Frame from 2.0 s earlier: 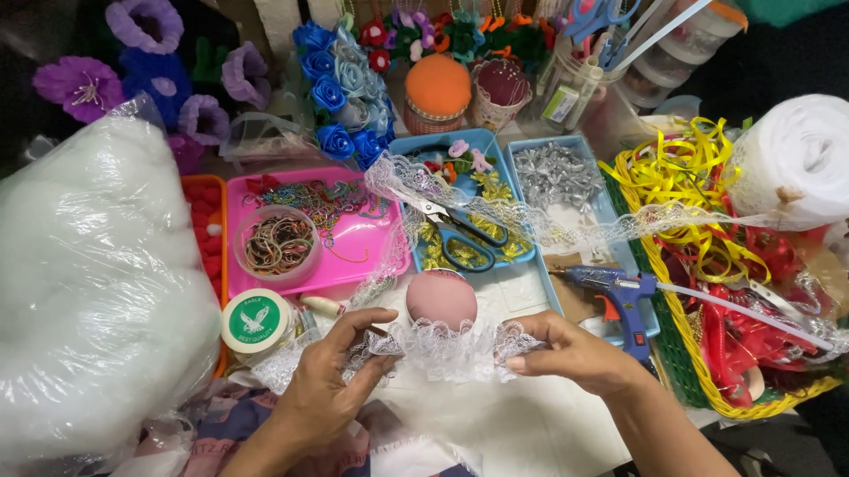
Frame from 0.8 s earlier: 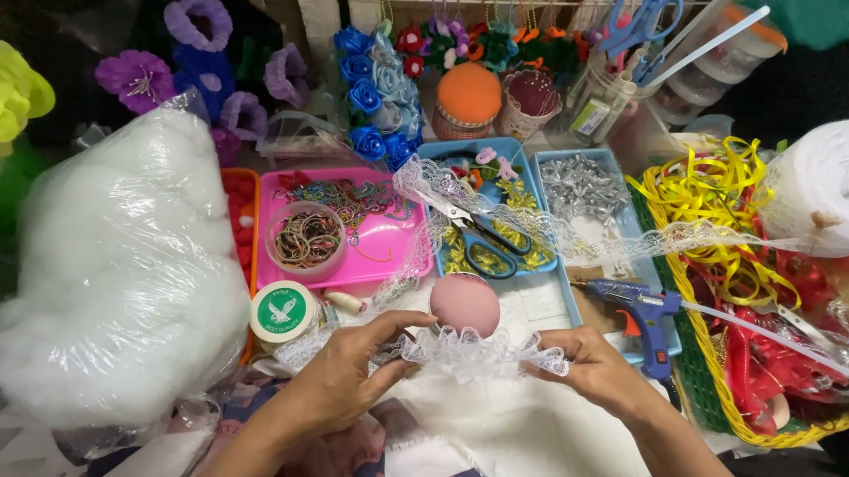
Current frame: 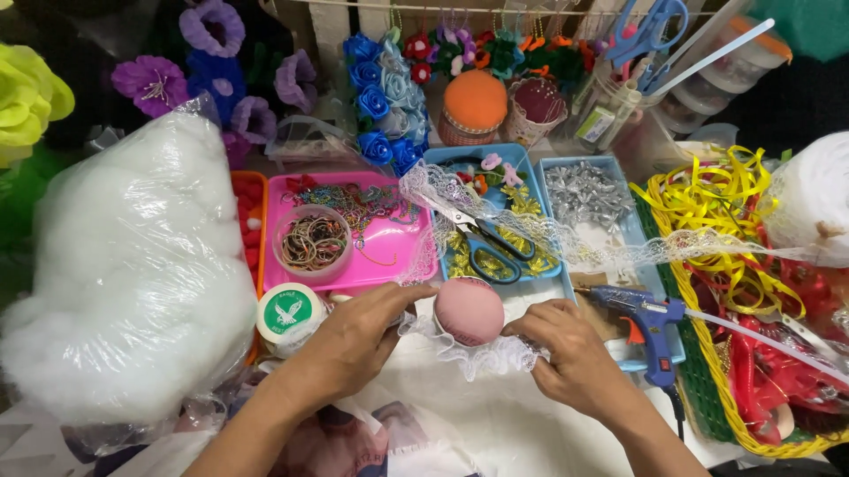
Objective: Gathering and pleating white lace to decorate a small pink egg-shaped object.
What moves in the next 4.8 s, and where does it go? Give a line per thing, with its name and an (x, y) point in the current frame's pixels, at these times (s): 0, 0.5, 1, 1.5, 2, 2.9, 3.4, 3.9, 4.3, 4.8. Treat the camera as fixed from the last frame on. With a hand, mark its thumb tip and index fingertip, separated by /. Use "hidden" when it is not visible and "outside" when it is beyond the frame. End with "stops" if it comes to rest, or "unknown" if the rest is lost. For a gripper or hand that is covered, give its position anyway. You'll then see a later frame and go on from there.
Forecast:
white lace trim: (475, 356) (468, 354) (468, 358) (466, 402) (468, 413) (457, 383) (490, 371) (453, 389) (445, 401) (451, 384)
pink egg-shaped pincushion in paper cup: (468, 311) (468, 310) (470, 315) (470, 352) (481, 368) (463, 340) (452, 323) (481, 313) (464, 308) (405, 214)
left hand: (390, 332)/(435, 289) (403, 299)/(456, 272) (414, 302)/(450, 281) (421, 318)/(469, 285) (428, 333)/(488, 323) (402, 362)/(458, 308) (415, 376)/(428, 301) (437, 380)/(425, 327) (419, 379)/(433, 351) (431, 372)/(419, 379)
right hand: (548, 362)/(508, 334) (536, 326)/(505, 315) (517, 304)/(496, 298) (487, 308)/(485, 309) (486, 308)/(482, 309) (442, 263)/(436, 250) (545, 296)/(539, 280) (469, 476)/(462, 470) (454, 359)/(459, 285) (398, 229)/(404, 164)

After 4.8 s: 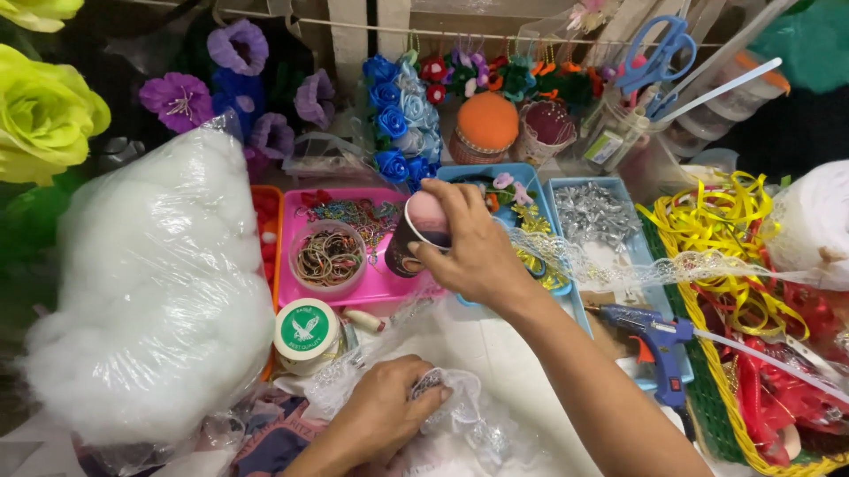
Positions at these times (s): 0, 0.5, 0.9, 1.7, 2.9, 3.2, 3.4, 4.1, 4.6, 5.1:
white lace trim: (464, 404) (462, 361) (495, 370) (482, 344) (487, 331) (487, 332) (492, 328) (462, 343) (462, 343) (470, 339)
sewing needle with thread: hidden hidden hidden (474, 412) hidden hidden hidden (507, 413) hidden hidden
left hand: (444, 391)/(431, 399) (453, 355)/(451, 379) (464, 371)/(461, 356) (446, 365)/(441, 315) (455, 386)/(482, 342) (456, 384)/(479, 343) (479, 384)/(488, 345) (502, 445)/(496, 459) (479, 397)/(458, 413) (447, 357)/(438, 355)
right hand: (417, 249)/(424, 185) (474, 368)/(472, 289) (537, 363)/(512, 304) (480, 427)/(498, 423) unknown

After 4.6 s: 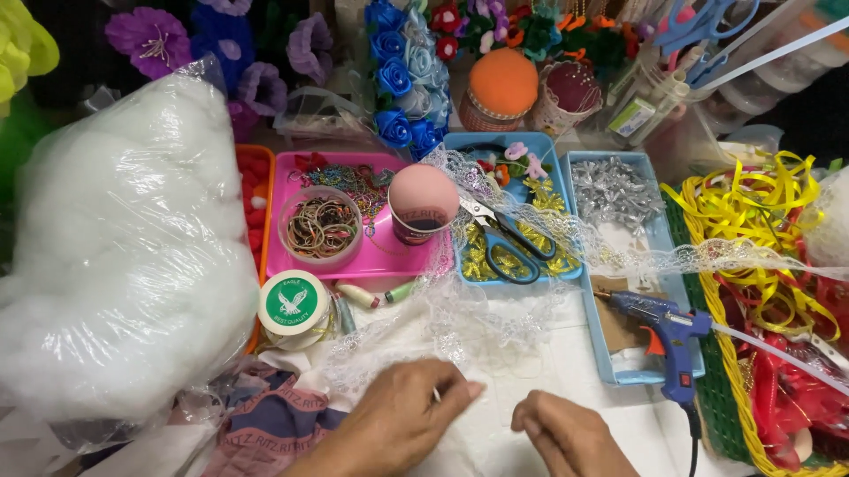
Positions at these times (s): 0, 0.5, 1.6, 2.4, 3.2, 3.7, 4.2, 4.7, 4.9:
white lace trim: (464, 325) (470, 324) (466, 322) (545, 317) (481, 324) (475, 323) (470, 326) stops
left hand: (477, 384)/(453, 399) (446, 338)/(437, 336) (352, 287)/(352, 266) (460, 368)/(458, 371) (469, 370)/(444, 357) (460, 355)/(466, 349) (449, 366)/(444, 371) (442, 365)/(432, 373) (446, 366)/(441, 367)
right hand: (529, 416)/(520, 429) (615, 387)/(600, 374) (500, 346)/(510, 306) (626, 325)/(619, 326) (500, 354)/(484, 332) (493, 345)/(483, 328) (487, 348)/(477, 338) (463, 362)/(468, 348) (467, 361)/(473, 341)

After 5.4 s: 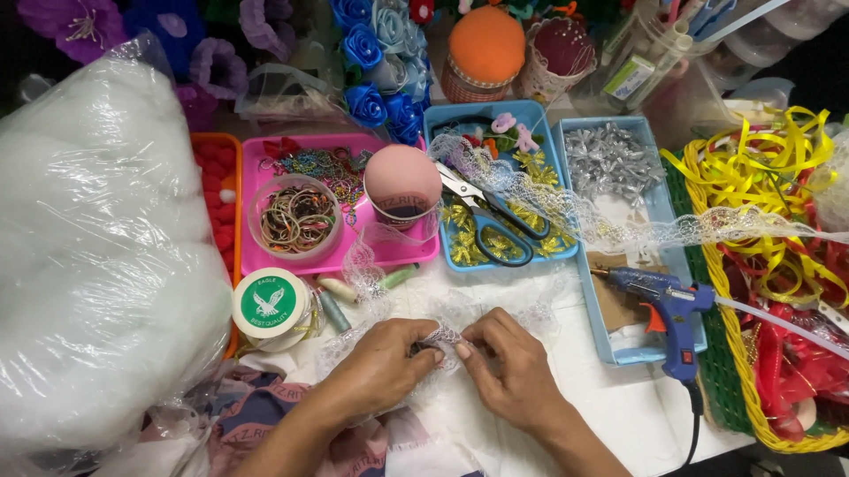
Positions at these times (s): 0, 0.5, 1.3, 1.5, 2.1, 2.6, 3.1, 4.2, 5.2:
left hand: (441, 354)/(441, 359) (447, 340)/(428, 365) (449, 329)/(427, 349) (447, 331)/(419, 348) (447, 335)/(409, 351) (445, 341)/(411, 360) (441, 342)/(407, 363) (444, 341)/(407, 362) (442, 339)/(417, 354)
right hand: (461, 344)/(466, 348) (469, 341)/(465, 340) (476, 341)/(461, 324) (497, 332)/(477, 309) (501, 355)/(483, 347) (486, 343)/(463, 332) (480, 342)/(459, 336) (476, 356)/(467, 349) (481, 357)/(463, 340)

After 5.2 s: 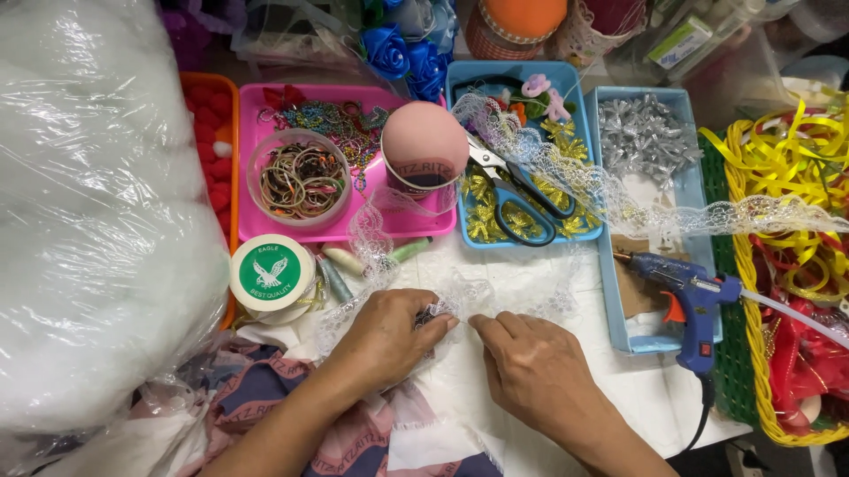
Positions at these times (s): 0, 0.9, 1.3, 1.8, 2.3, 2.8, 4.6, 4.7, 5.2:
white lace trim: (460, 302) (461, 296) (459, 300) (459, 305) (463, 295) (465, 292) (486, 304) (487, 304) (501, 313)
left hand: (453, 319)/(425, 333) (451, 321)/(419, 331) (449, 329)/(435, 331) (458, 336)/(456, 330) (455, 322)/(460, 315) (459, 315)/(440, 327) (442, 312)/(448, 307) (450, 317)/(447, 320) (449, 323)/(434, 332)
right hand: (493, 340)/(476, 321) (492, 329)/(481, 325) (493, 320)/(481, 319) (476, 326)/(479, 329) (481, 326)/(471, 297) (471, 333)/(463, 324) (737, 460)/(699, 422) (696, 427)/(659, 391) (580, 306)/(574, 320)

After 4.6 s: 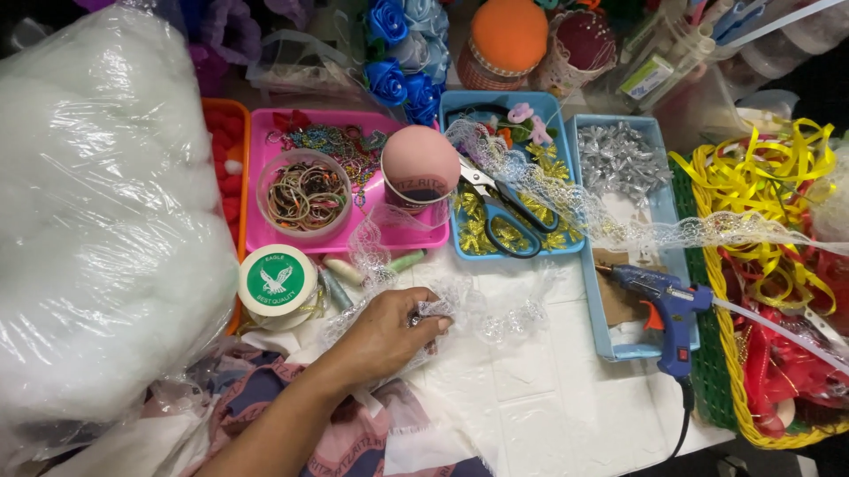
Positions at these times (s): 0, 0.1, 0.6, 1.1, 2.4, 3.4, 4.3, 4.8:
white lace trim: (478, 309) (479, 308) (492, 317) (505, 301) (449, 296) (486, 290) (471, 321) (456, 293)
left hand: (437, 317)/(443, 313) (444, 321)/(442, 324) (444, 325)/(430, 334) (428, 328)/(406, 340) (394, 338)/(374, 328) (410, 325)/(391, 327) (410, 297)/(423, 276) (420, 277)/(435, 225)
right hand: (706, 440)/(670, 406) (670, 415)/(636, 382) (566, 311)/(561, 325) (610, 295)/(604, 285) (510, 291)/(528, 282) (596, 287)/(601, 287) unknown

